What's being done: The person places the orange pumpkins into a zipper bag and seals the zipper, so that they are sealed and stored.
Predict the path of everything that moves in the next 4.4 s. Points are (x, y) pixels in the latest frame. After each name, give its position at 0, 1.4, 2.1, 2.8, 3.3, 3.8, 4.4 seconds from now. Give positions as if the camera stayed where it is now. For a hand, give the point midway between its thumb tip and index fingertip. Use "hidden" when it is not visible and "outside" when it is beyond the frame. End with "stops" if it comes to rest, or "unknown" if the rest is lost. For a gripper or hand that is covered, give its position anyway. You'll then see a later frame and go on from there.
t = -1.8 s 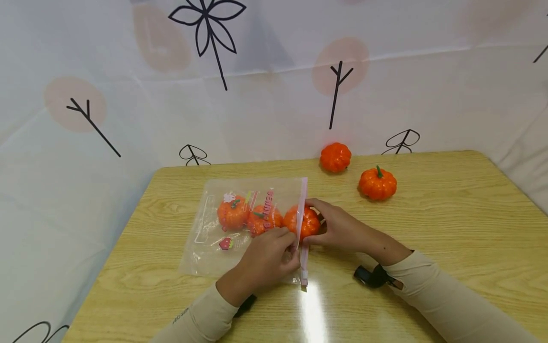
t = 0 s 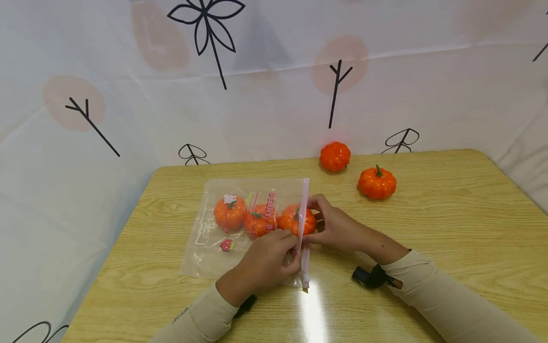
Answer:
small orange pumpkin: (230, 213) (228, 213) (224, 210) (223, 210) (222, 210) (218, 209) (217, 208)
small orange pumpkin: (260, 221) (258, 220) (254, 219) (253, 218) (252, 219) (248, 217) (246, 216)
small orange pumpkin: (297, 222) (295, 222) (291, 222) (289, 221) (288, 221) (284, 219) (281, 218)

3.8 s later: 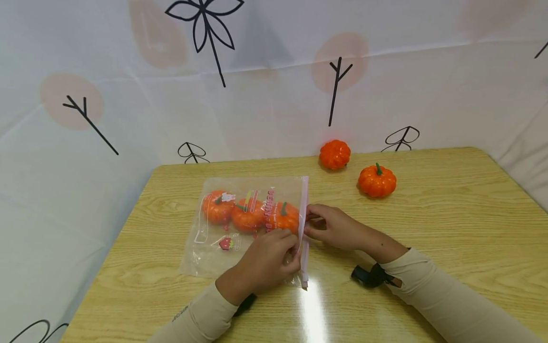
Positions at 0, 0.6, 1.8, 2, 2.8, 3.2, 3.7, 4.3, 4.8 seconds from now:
right hand: (310, 228) (309, 226) (308, 225) (309, 225) (309, 226) (310, 223) (319, 212) (350, 193) (373, 178)

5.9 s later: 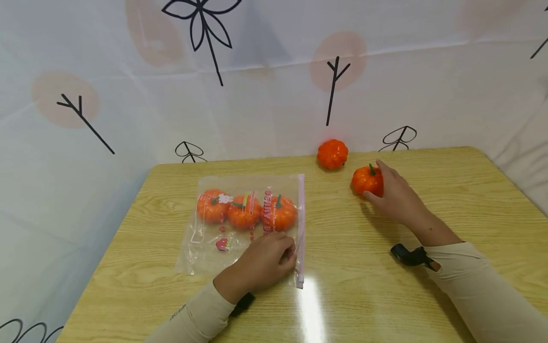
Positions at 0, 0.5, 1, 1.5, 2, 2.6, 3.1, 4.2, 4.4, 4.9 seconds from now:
small orange pumpkin: (369, 182) (362, 187) (354, 192) (347, 196) (343, 199) (325, 213) (318, 230) (314, 230) (314, 231) (310, 234)
right hand: (380, 177) (371, 186) (362, 190) (356, 195) (351, 200) (336, 212) (327, 228) (321, 229) (321, 229) (316, 233)

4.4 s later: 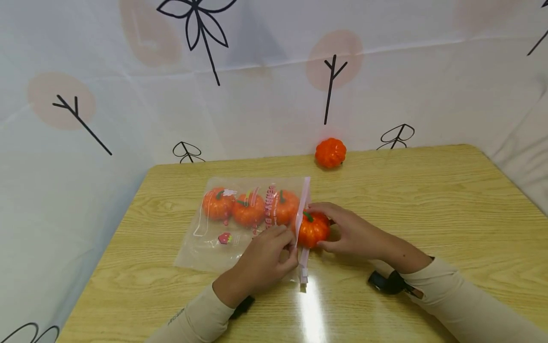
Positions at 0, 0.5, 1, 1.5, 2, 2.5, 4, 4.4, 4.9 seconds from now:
small orange pumpkin: (248, 210) (247, 209) (246, 208) (247, 205) (248, 202) stops
small orange pumpkin: (283, 208) (283, 207) (280, 205) (280, 203) (281, 199) stops
small orange pumpkin: (313, 230) (308, 233) (302, 231) (301, 231) (298, 230) (294, 228) (286, 225) (282, 224) (275, 225)
right hand: (319, 228) (314, 232) (306, 233) (306, 234) (310, 226) (316, 233) (313, 233) (309, 236) (308, 238)

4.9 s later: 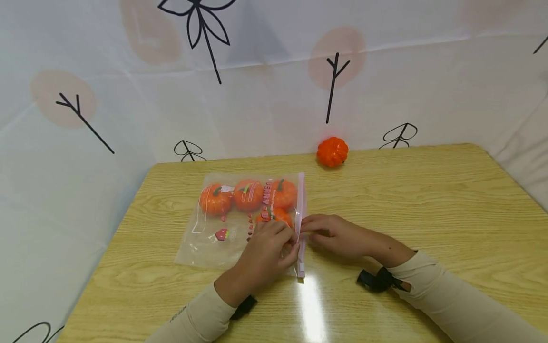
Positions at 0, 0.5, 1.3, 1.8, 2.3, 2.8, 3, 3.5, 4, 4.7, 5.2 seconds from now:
small orange pumpkin: (332, 152) (332, 152) (328, 151) (332, 152) (343, 157) (354, 162) (357, 166) (358, 182) (337, 201) (315, 218) (308, 225)
right hand: (309, 236) (331, 192) (323, 156) (330, 156) (342, 159) (357, 162) (361, 166) (364, 181) (346, 199) (325, 217) (318, 224)

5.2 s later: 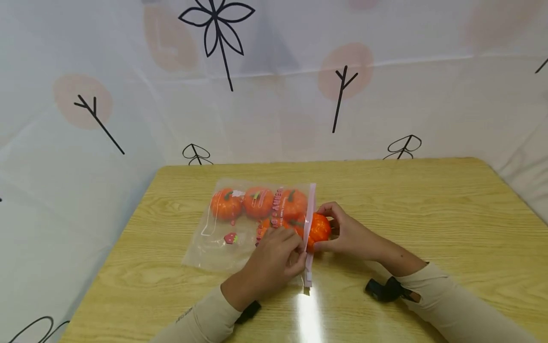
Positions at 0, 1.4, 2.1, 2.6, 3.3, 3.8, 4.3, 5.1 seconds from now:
small orange pumpkin: (272, 231) (259, 234) (254, 233) (250, 232) (250, 233) (250, 233) (251, 231) (248, 229)
small orange pumpkin: (314, 231) (299, 237) (294, 238) (290, 238) (290, 240) (291, 239) (292, 235) (285, 233)
right hand: (323, 230) (319, 237) (319, 241) (317, 231) (314, 231) (319, 236) (328, 248) (325, 251)

